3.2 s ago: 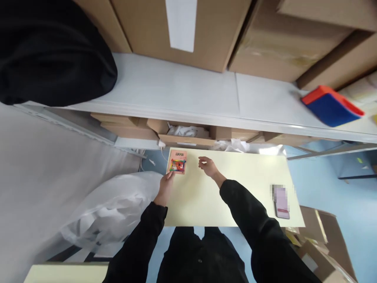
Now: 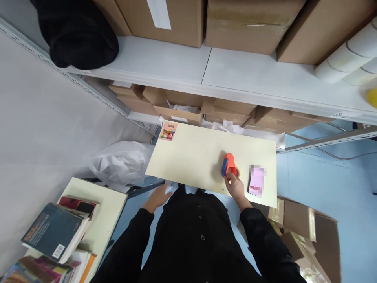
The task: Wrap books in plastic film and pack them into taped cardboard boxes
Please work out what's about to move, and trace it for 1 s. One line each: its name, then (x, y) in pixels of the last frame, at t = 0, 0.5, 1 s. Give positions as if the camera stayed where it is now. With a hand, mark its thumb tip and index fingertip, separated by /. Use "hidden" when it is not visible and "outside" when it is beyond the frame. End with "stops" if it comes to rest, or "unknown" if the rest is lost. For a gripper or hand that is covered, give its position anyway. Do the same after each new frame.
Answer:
left hand: (171, 193)/(170, 185) (161, 208)/(157, 202) (149, 208)/(147, 199)
right hand: (227, 178)/(227, 175) (219, 180)/(221, 180) (214, 182)/(214, 180)

